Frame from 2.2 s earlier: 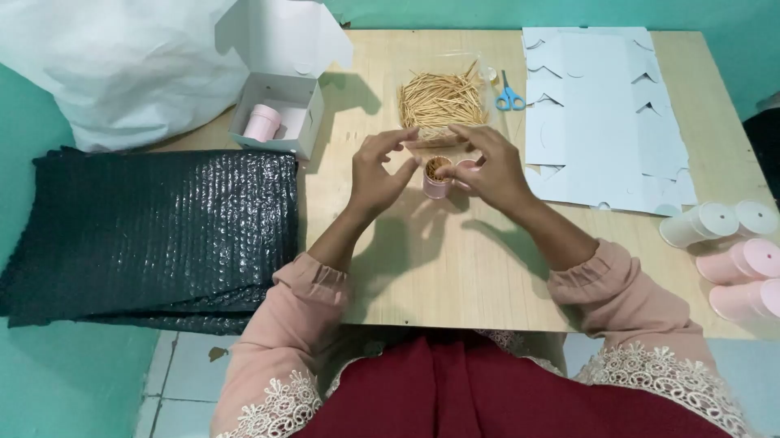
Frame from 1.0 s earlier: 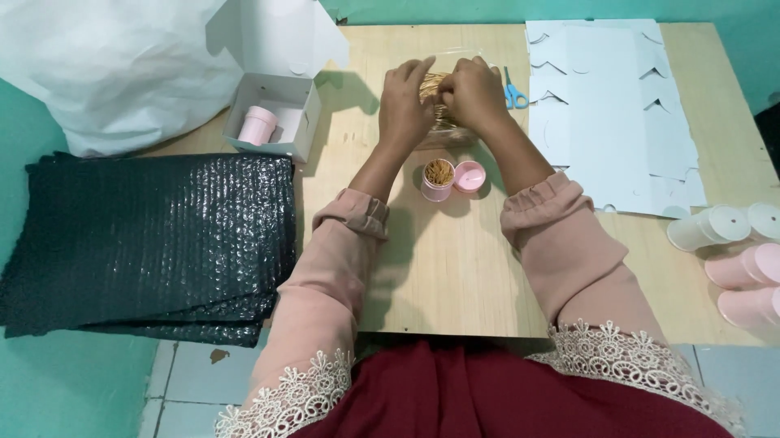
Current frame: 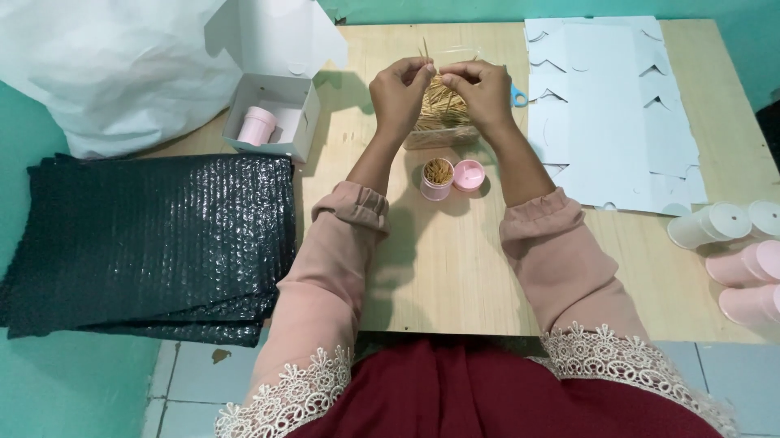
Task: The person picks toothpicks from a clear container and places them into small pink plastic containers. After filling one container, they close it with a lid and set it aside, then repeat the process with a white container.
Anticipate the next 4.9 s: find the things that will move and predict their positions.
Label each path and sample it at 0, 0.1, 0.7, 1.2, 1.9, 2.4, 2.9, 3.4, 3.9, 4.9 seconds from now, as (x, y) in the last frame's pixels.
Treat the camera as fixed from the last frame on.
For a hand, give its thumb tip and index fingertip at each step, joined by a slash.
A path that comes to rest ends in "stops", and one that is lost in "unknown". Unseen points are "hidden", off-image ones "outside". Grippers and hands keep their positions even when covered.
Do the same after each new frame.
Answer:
small bunch of toothpicks: (430, 63) (428, 62) (443, 108) (442, 163) (443, 168) hidden hidden hidden hidden hidden
left hand: (431, 67)/(431, 63) (432, 68)/(430, 62) (447, 122)/(434, 67) (443, 174)/(442, 118) (442, 173)/(441, 137) (415, 109)/(422, 95) (414, 105)/(418, 114) (418, 110)/(426, 91) (406, 83)/(396, 67) (430, 81)/(431, 80)
right hand: (441, 78)/(440, 68) (447, 74)/(444, 64) (443, 94)/(444, 74) (442, 153)/(434, 146) (449, 165)/(441, 153) (458, 99)/(449, 94) (443, 101)/(443, 103) (442, 107)/(436, 107) (439, 91)/(443, 93) (434, 96)/(434, 88)

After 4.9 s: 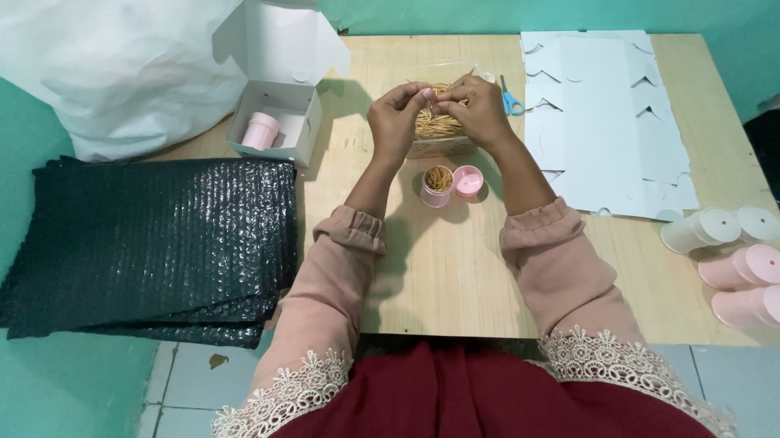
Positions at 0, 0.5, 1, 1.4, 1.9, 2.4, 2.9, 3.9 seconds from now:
small bunch of toothpicks: (434, 99) (437, 91) (442, 128) (438, 172) (435, 185) hidden hidden hidden
left hand: (430, 91)/(430, 91) (439, 95)/(408, 52) (450, 139)/(426, 88) (440, 173)/(429, 124) (432, 180)/(421, 125) (401, 134)/(405, 112) (418, 118)/(416, 118) (417, 93)/(400, 64)
right hand: (434, 106)/(433, 98) (443, 88)/(435, 58) (445, 123)/(437, 112) (433, 165)/(435, 153) (454, 182)/(434, 175) (473, 133)/(451, 123) (440, 117)/(443, 116) (440, 90)/(443, 88)

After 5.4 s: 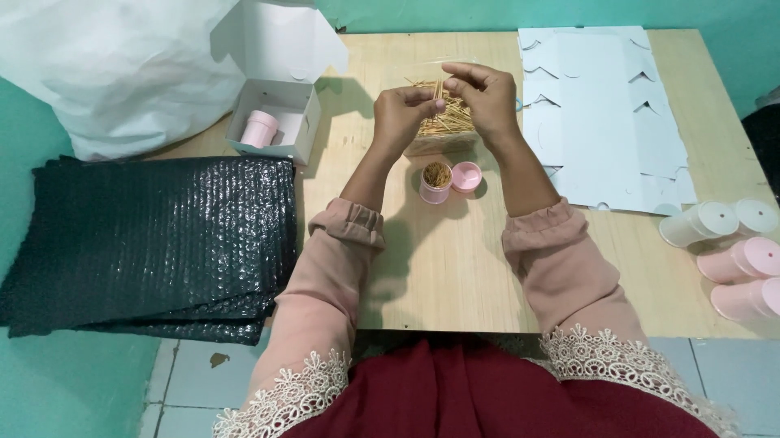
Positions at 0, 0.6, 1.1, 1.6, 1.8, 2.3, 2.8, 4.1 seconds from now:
small bunch of toothpicks: (439, 92) (441, 119) (437, 169) (434, 175) (436, 176) hidden hidden hidden
left hand: (447, 103)/(435, 97) (447, 135)/(446, 129) (442, 177)/(438, 141) (430, 168)/(427, 149) (431, 172)/(429, 156) (420, 124)/(423, 112) (417, 112)/(420, 119) (444, 104)/(437, 95)
right hand: (448, 82)/(444, 65) (446, 114)/(439, 100) (437, 166)/(436, 154) (446, 185)/(434, 180) (464, 170)/(442, 168) (467, 115)/(453, 105) (449, 113)/(447, 120) (437, 85)/(439, 84)

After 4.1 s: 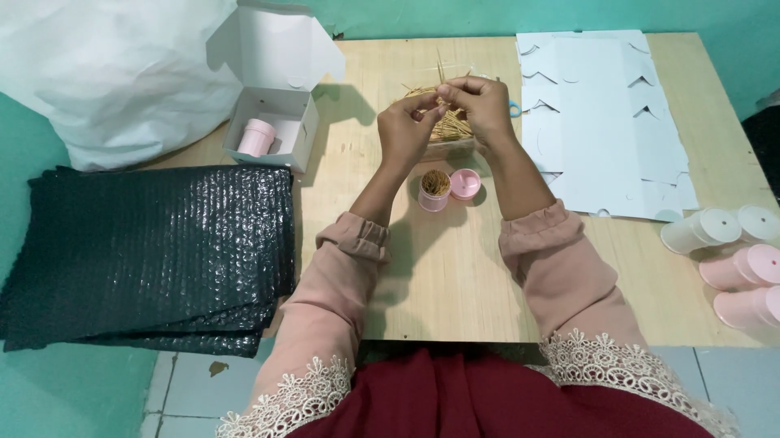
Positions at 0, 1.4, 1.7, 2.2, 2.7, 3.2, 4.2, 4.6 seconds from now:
small bunch of toothpicks: (441, 83) (437, 169) (435, 180) hidden hidden hidden hidden hidden
small bunch of toothpicks: hidden hidden hidden hidden hidden (431, 111) (427, 87) (425, 86)
left hand: (445, 107)/(437, 97) (439, 178)/(434, 173) (438, 183)/(436, 175) (421, 165)/(424, 156) (426, 125)/(419, 119) (418, 122)/(425, 106) (428, 90)/(423, 83) (425, 89)/(423, 89)
right hand: (437, 88)/(439, 87) (439, 159)/(432, 148) (441, 176)/(433, 172) (452, 165)/(439, 164) (441, 122)/(439, 115) (439, 124)/(441, 121) (425, 100)/(427, 92) (434, 96)/(435, 79)

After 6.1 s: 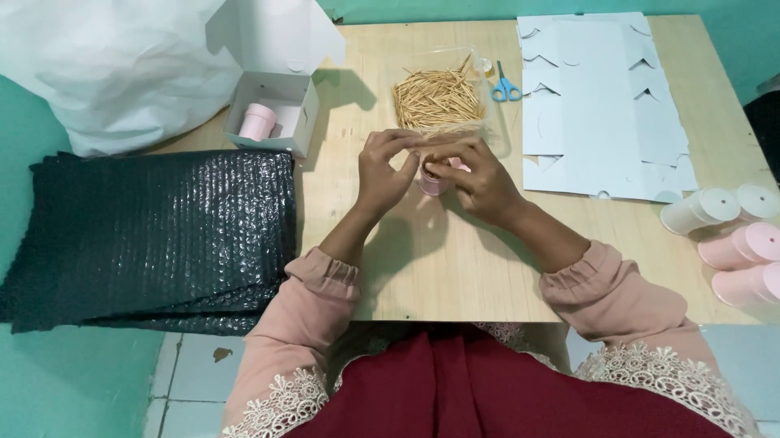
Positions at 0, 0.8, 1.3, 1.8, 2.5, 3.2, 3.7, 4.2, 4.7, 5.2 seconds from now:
small bunch of toothpicks: hidden hidden hidden (433, 96) (433, 71) (431, 79) (430, 79) (416, 67) (439, 132) (435, 170)
left hand: (416, 154)/(426, 144) (420, 107)/(424, 101) (422, 100)/(419, 102) (421, 107)/(425, 87) (437, 81)/(430, 74) (432, 82)/(423, 66) (432, 78)/(415, 56) (420, 74)/(397, 44) (440, 138)/(430, 93) (435, 171)/(429, 129)
right hand: (452, 169)/(427, 170) (473, 97)/(454, 90) (438, 102)/(441, 101) (439, 107)/(440, 103) (432, 89)/(437, 82) (433, 95)/(436, 87) (432, 99)/(434, 97) (444, 98)/(447, 76) (438, 123)/(436, 109) (430, 160)/(424, 149)

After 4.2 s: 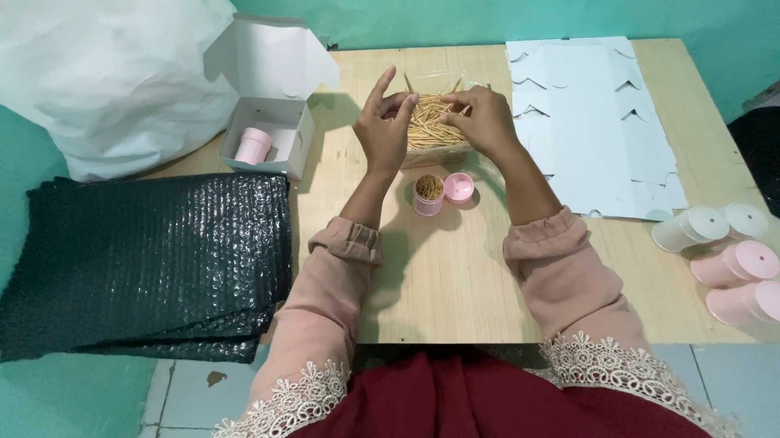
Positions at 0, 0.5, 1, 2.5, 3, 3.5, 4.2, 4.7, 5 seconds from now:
small bunch of toothpicks: (411, 90) (433, 153) (430, 190) hidden hidden hidden hidden hidden hidden
small bunch of toothpicks: hidden hidden hidden hidden (426, 102) (418, 112) (429, 133) (426, 183) (420, 191)
left hand: (415, 96)/(392, 68) (435, 158)/(424, 115) (431, 190)/(424, 149) (414, 134)/(412, 131) (419, 105)/(412, 97) (417, 109)/(417, 108) (433, 137)/(431, 129) (428, 186)/(426, 179) (425, 196)/(422, 182)
right hand: (439, 119)/(441, 98) (432, 143)/(430, 131) (426, 180)/(419, 170) (434, 133)/(430, 133) (427, 108)/(428, 106) (417, 125)/(418, 117) (429, 120)/(424, 100) (430, 170)/(422, 167) (433, 195)/(422, 191)

